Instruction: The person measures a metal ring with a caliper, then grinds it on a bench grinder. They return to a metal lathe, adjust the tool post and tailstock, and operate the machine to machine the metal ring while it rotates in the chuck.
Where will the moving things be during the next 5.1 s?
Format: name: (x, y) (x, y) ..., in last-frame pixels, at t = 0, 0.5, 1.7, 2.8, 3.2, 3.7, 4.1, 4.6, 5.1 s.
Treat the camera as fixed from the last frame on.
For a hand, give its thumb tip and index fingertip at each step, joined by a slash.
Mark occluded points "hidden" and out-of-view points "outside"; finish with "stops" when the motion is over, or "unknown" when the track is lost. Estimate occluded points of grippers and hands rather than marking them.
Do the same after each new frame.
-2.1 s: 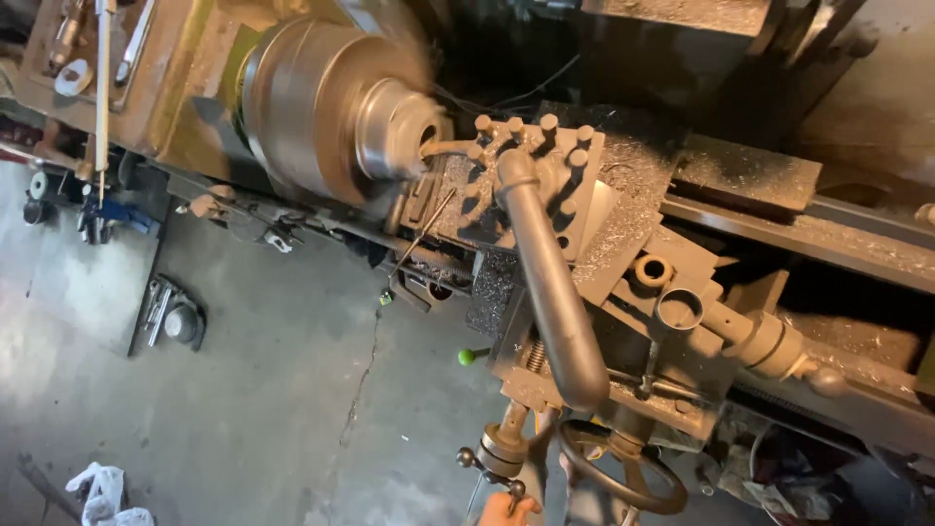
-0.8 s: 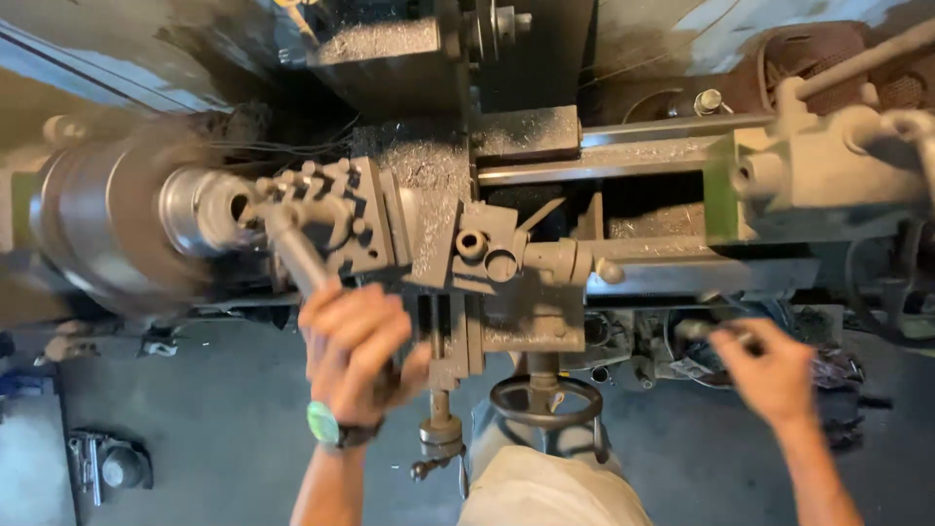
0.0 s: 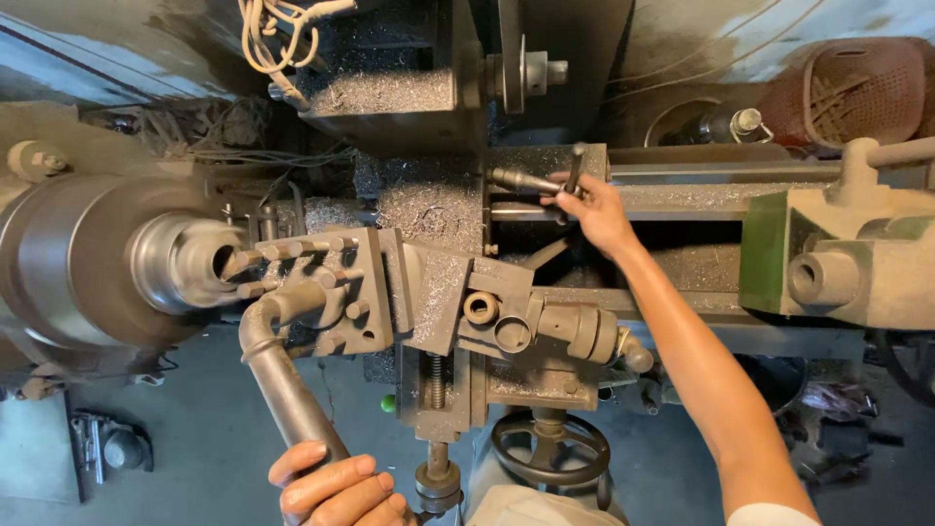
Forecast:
steel T-handle socket wrench: (544, 186) (543, 178) (549, 365) stops
cross-slide ball crank with dial: (437, 497) (437, 497) (438, 488) (443, 488) (444, 484) (435, 488) (437, 483) stops
left hand: (401, 495)/(395, 504) (401, 503)/(392, 504) (439, 517)/(418, 484) outside/(449, 478) (431, 522)/(448, 489) outside/(444, 482) outside/(436, 481) (464, 521)/(424, 483) outside/(421, 482)
right hand: (559, 200)/(554, 178) (563, 177)/(557, 186) (545, 435)/(546, 419) (609, 438)/(609, 435) (573, 476)/(601, 450) (564, 466)/(601, 443) (575, 433)/(607, 437) (589, 435)/(602, 439) (596, 428)/(597, 431)

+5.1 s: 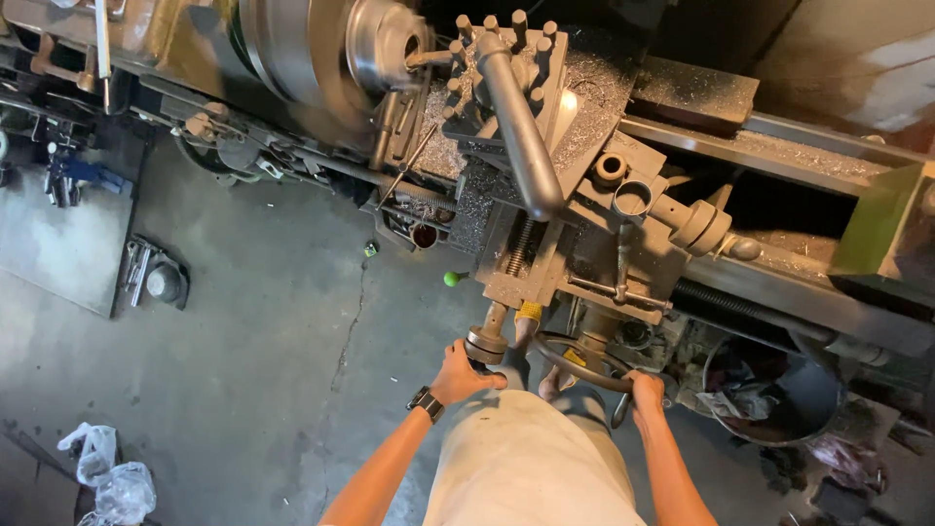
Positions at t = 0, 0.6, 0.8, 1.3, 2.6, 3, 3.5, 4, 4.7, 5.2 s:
left hand: (504, 385)/(470, 345) (503, 388)/(469, 347) (524, 391)/(486, 341) (592, 352)/(586, 359) (593, 358)/(561, 362) (580, 351)/(561, 359) (569, 347)/(567, 357) (573, 345)/(536, 342) (569, 342)/(545, 342) (560, 337)/(538, 334)
right hand: (629, 372)/(628, 376) (630, 367)/(626, 370) (626, 373)/(627, 362) (605, 384)/(621, 359) (595, 385)/(619, 391) (584, 381)/(614, 378) (614, 394)/(617, 388) (596, 390)/(618, 394) (605, 387)/(622, 363) (606, 386)/(623, 387)

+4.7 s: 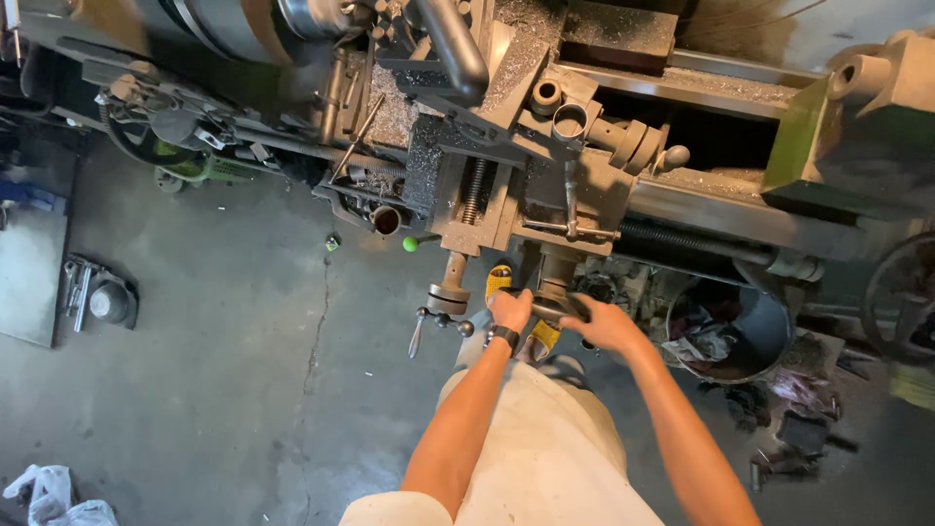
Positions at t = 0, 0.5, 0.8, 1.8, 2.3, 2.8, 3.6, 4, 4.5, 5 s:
left hand: (527, 291)/(505, 297) (518, 288)/(497, 289) (528, 301)/(497, 303) (534, 307)/(528, 318) (468, 340)/(430, 285) (470, 336)/(433, 297) (543, 324)/(525, 302) (561, 326)/(533, 307) (567, 327)/(546, 301) (528, 313)/(564, 289)
right hand: (561, 321)/(577, 300) (562, 319)/(579, 322) (552, 317)/(576, 321) (557, 320)/(576, 313) (537, 316)/(558, 318) (554, 304)/(571, 315) (584, 313)/(585, 310) (586, 306)/(585, 309) stops

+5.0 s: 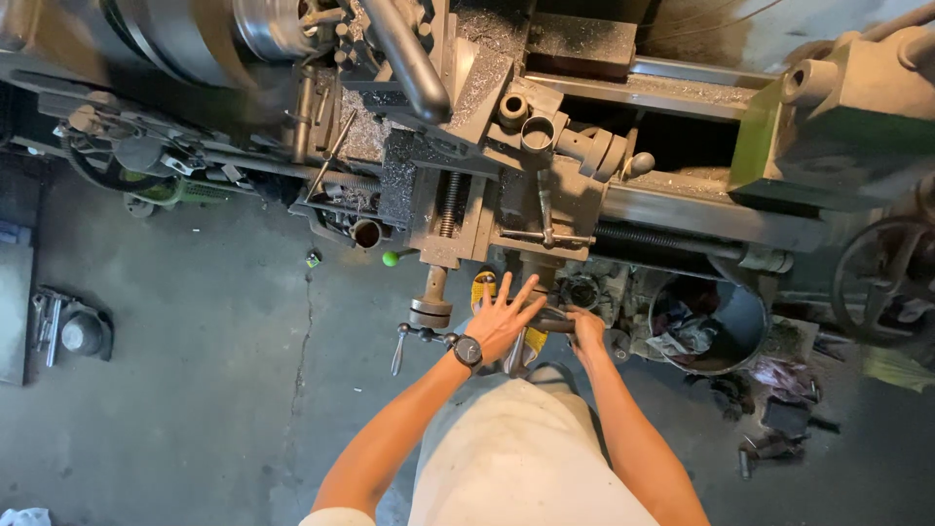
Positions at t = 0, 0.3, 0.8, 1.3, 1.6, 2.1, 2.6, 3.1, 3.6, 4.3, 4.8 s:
left hand: (509, 322)/(543, 295) (507, 331)/(537, 299) (523, 327)/(534, 303) (525, 327)/(536, 311) (520, 353)/(540, 344) (508, 401)/(520, 399) (508, 324)/(499, 304) (544, 330)/(534, 311) (522, 330)/(501, 312) (549, 334)/(521, 321) (527, 332)/(508, 309)
right hand: (569, 313)/(566, 305) (570, 310)/(566, 305) (529, 302)/(527, 276) (529, 263)/(531, 263) (538, 293)/(536, 281) (523, 341)/(510, 318) (553, 308)/(579, 307) (562, 311)/(565, 310) (565, 313)/(567, 317) (558, 307)/(560, 309) (570, 309)/(565, 312)

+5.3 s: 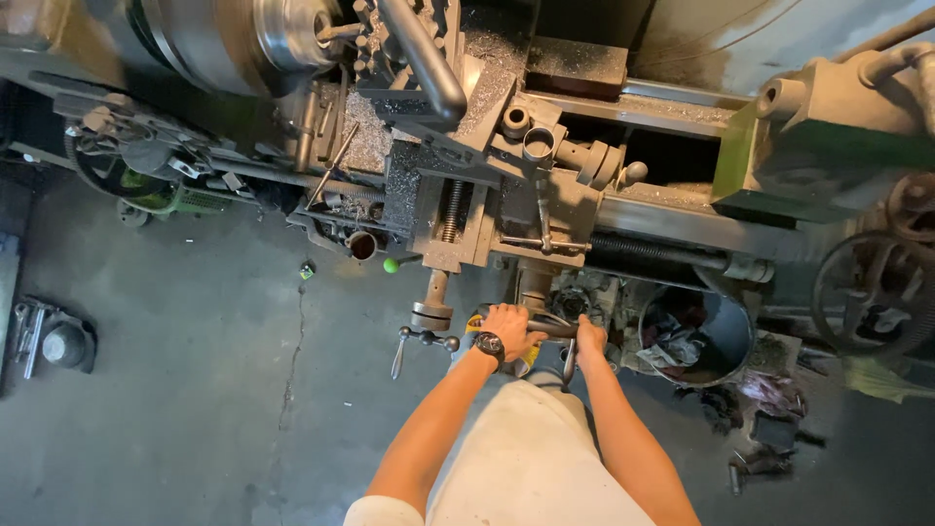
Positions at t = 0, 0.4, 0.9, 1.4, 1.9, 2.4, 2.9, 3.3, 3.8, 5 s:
left hand: (545, 337)/(520, 318) (556, 339)/(527, 311) (528, 336)/(513, 321) (548, 335)/(529, 319) (441, 332)/(415, 315) (444, 338)/(409, 318) (531, 324)/(517, 334) (532, 304)/(533, 319) (516, 306)/(517, 315) (520, 304)/(479, 319)
right hand: (578, 312)/(575, 322) (563, 321)/(569, 329) (568, 321)/(569, 329) (574, 306)/(571, 315) (575, 316)/(572, 317) (553, 330)/(558, 311) (541, 327)/(560, 311) (531, 323)/(559, 310) (539, 327)/(556, 312) (526, 326)/(546, 321)

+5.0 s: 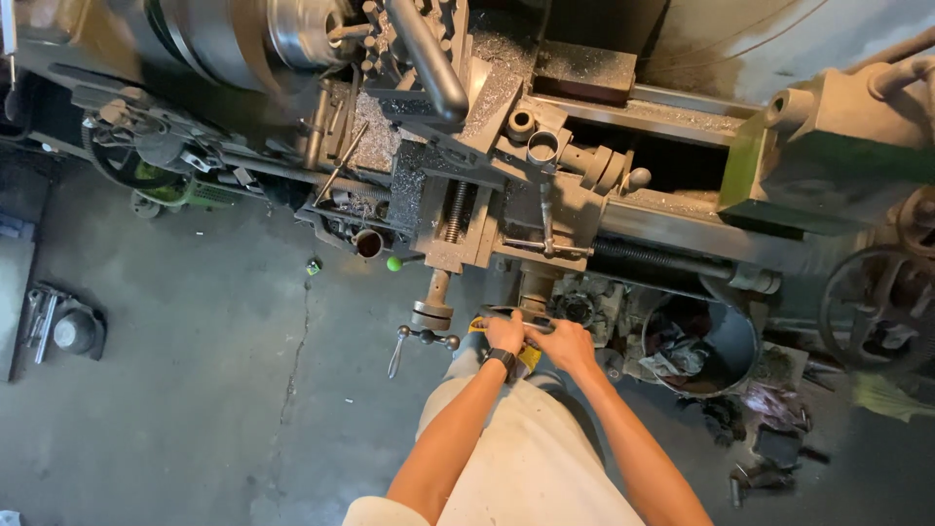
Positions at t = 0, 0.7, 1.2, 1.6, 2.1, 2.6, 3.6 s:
left hand: (519, 308)/(478, 322) (500, 307)/(503, 321) (498, 343)/(491, 340) (495, 343)/(487, 343) (525, 323)/(521, 333) (517, 311)/(520, 319) (524, 310)/(529, 318)
right hand: (523, 330)/(544, 326) (553, 338)/(555, 333) (542, 335)/(555, 328) (535, 334)/(549, 331) (527, 330)/(541, 327) (520, 330)/(531, 319) (535, 333)/(561, 326)

